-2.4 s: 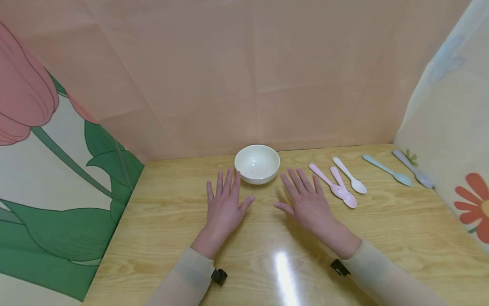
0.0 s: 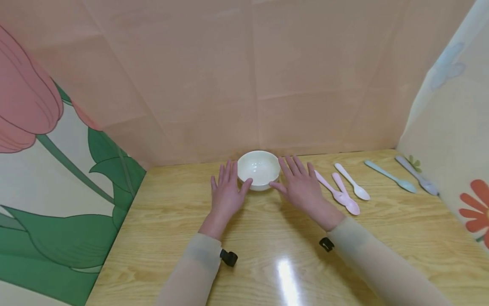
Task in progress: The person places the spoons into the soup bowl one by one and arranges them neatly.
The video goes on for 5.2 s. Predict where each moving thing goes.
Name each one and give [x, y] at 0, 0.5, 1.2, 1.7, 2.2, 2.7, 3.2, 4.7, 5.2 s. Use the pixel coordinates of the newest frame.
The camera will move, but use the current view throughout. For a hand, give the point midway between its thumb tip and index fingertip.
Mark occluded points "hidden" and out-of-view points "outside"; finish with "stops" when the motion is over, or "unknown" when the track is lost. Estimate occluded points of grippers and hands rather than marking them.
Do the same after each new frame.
white soup bowl: [258, 170] [258, 170] [258, 170] [258, 170] [259, 170] [260, 173] [262, 177] [267, 189] [267, 189]
right hand: [285, 171] [285, 168] [284, 165] [283, 165] [283, 167] [284, 170] [286, 175] [296, 184] [313, 175]

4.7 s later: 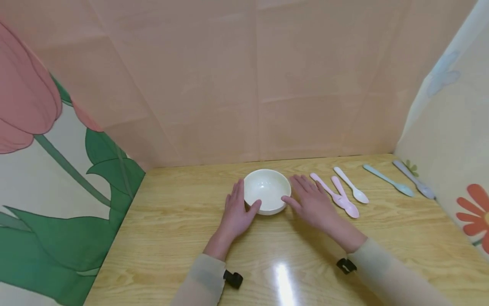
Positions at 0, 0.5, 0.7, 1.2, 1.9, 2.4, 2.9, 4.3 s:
pink plastic spoon: [329, 190] [329, 190] [329, 190] [329, 190] [329, 190] [324, 188] [322, 188] [314, 182]
right hand: [296, 187] [313, 179] [319, 177] [331, 176] [334, 183] [334, 186] [334, 184] [322, 173]

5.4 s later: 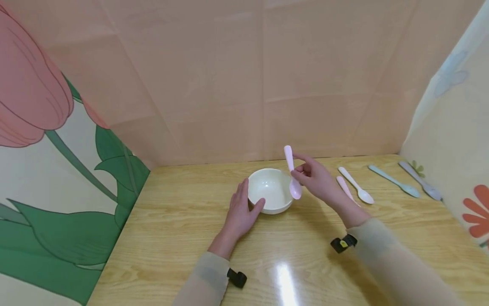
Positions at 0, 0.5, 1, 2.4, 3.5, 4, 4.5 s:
pink plastic spoon: [292, 173] [277, 173] [268, 179] [264, 186] stops
right hand: [301, 163] [286, 164] [277, 170] [271, 178] [274, 176] [279, 171] [293, 170]

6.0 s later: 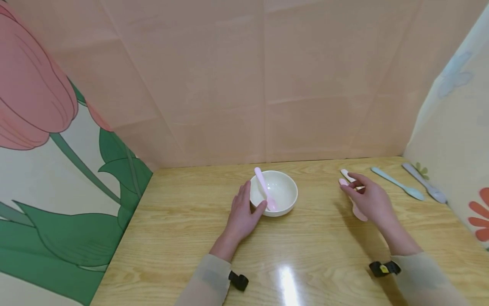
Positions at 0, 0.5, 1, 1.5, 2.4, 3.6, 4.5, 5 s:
pink plastic spoon: [354, 204] [354, 204] [354, 204] [353, 199] [352, 200] [348, 192] [322, 176] [303, 172]
right hand: [353, 179] [362, 185] [362, 189] [362, 193] [361, 195] [355, 185] [331, 165] [312, 160]

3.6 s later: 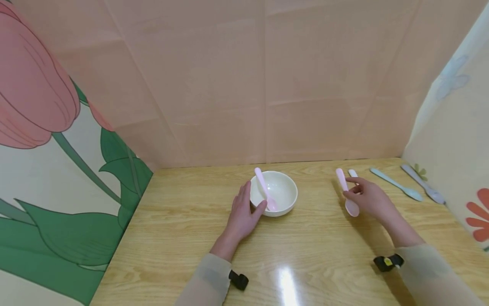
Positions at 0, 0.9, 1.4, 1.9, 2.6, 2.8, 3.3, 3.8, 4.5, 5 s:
pink plastic spoon: [347, 192] [321, 176] [303, 172] [286, 175] [273, 182] [272, 184] [271, 186] stops
right hand: [354, 186] [330, 165] [312, 160] [295, 164] [281, 172] [280, 173] [278, 175] [277, 177] [277, 178] [281, 175]

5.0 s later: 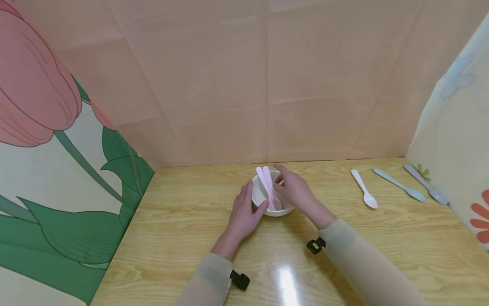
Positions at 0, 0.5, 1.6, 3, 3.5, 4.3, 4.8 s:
right hand: [282, 174] [293, 171] [342, 169] [374, 173] [373, 177] stops

